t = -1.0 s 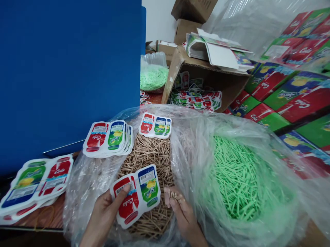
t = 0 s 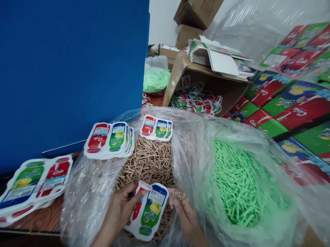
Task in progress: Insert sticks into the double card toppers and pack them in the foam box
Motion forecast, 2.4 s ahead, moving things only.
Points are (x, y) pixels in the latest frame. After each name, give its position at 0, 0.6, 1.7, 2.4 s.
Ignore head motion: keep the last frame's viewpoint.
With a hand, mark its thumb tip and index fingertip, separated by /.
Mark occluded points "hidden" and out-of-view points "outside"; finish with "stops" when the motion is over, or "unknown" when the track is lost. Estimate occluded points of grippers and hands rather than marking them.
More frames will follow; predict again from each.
red and green double card topper: (146, 211) (151, 222) (150, 231) (146, 215)
bunch of brown sticks: (178, 196) (171, 186) (164, 190) (152, 202)
left hand: (147, 191)/(140, 197) (155, 205)/(151, 209) (155, 212)/(150, 214) (146, 200)/(147, 217)
right hand: (175, 199)/(167, 192) (169, 182)/(161, 185) (155, 196)/(146, 191) (160, 211)/(149, 196)

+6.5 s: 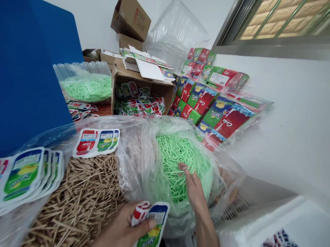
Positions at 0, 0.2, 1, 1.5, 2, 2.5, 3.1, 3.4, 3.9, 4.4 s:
red and green double card topper: (151, 222) (164, 219) (178, 206) (134, 201) (95, 231) outside (88, 235) (99, 231) (110, 233) outside
bunch of green sticks: hidden (182, 179) (180, 186) (180, 189) (152, 210) (129, 216) (135, 206) (132, 203) (125, 204) (113, 215)
left hand: (157, 218)/(153, 221) (169, 216)/(167, 217) (165, 206)/(181, 206) (138, 192)/(136, 188) unknown
right hand: (184, 169)/(181, 168) (184, 168)/(183, 168) (176, 195)/(173, 182) (176, 189)/(170, 189) (147, 210)/(139, 210) (124, 218)/(115, 221) (130, 204)/(126, 201) (126, 198)/(124, 198) (118, 200)/(115, 203) (116, 223)/(113, 199)

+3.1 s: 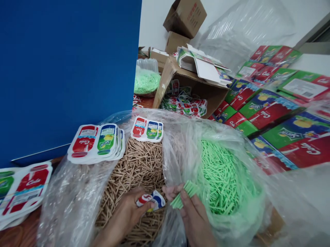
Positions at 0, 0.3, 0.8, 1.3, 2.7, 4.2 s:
red and green double card topper: (152, 201) (156, 201) (161, 207) (152, 209) (93, 144) (96, 141)
red and green double card topper: (145, 129) (145, 129) (145, 129) (145, 129) (145, 129) (141, 172)
bunch of green sticks: (184, 195) (180, 191) (174, 190) (169, 194) hidden hidden
left hand: (151, 200)/(144, 209) (154, 203)/(148, 211) (159, 208)/(157, 214) (156, 208)/(153, 206) (83, 136)/(80, 128) (128, 158)/(124, 161)
right hand: (181, 191)/(174, 187) (177, 185)/(171, 183) (171, 184)/(163, 184) (171, 202)/(168, 181) (108, 141)/(110, 129) (164, 198)/(166, 179)

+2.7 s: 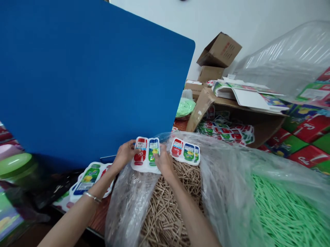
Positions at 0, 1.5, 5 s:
red and green double card topper: (183, 151) (186, 187) outside
left hand: (142, 147)/(140, 141) (176, 170)/(171, 173) outside
right hand: (156, 154)/(158, 144) (208, 224)/(208, 205) (185, 240)/(179, 220)

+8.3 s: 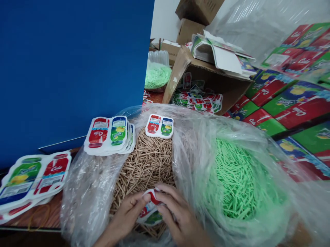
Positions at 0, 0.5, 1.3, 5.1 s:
red and green double card topper: (151, 207) (159, 204) (169, 196) hidden
left hand: (152, 195)/(157, 207) (147, 198)/(157, 181) unknown
right hand: (162, 207)/(152, 197) (182, 204)/(173, 201) (180, 199)/(178, 195) (259, 176)/(251, 175)

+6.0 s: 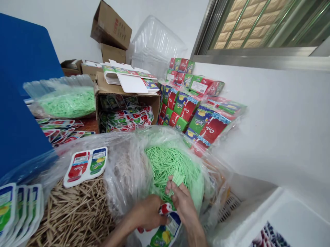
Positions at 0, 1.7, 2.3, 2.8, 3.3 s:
red and green double card topper: (161, 229) hidden (116, 245) (124, 246) (132, 241)
bunch of green sticks: (176, 183) (165, 197) (167, 200) (157, 213) (155, 215)
right hand: (172, 182)/(169, 179) (160, 199)/(155, 194) (162, 202)/(158, 196) (149, 220)/(146, 215) (151, 214)/(148, 213)

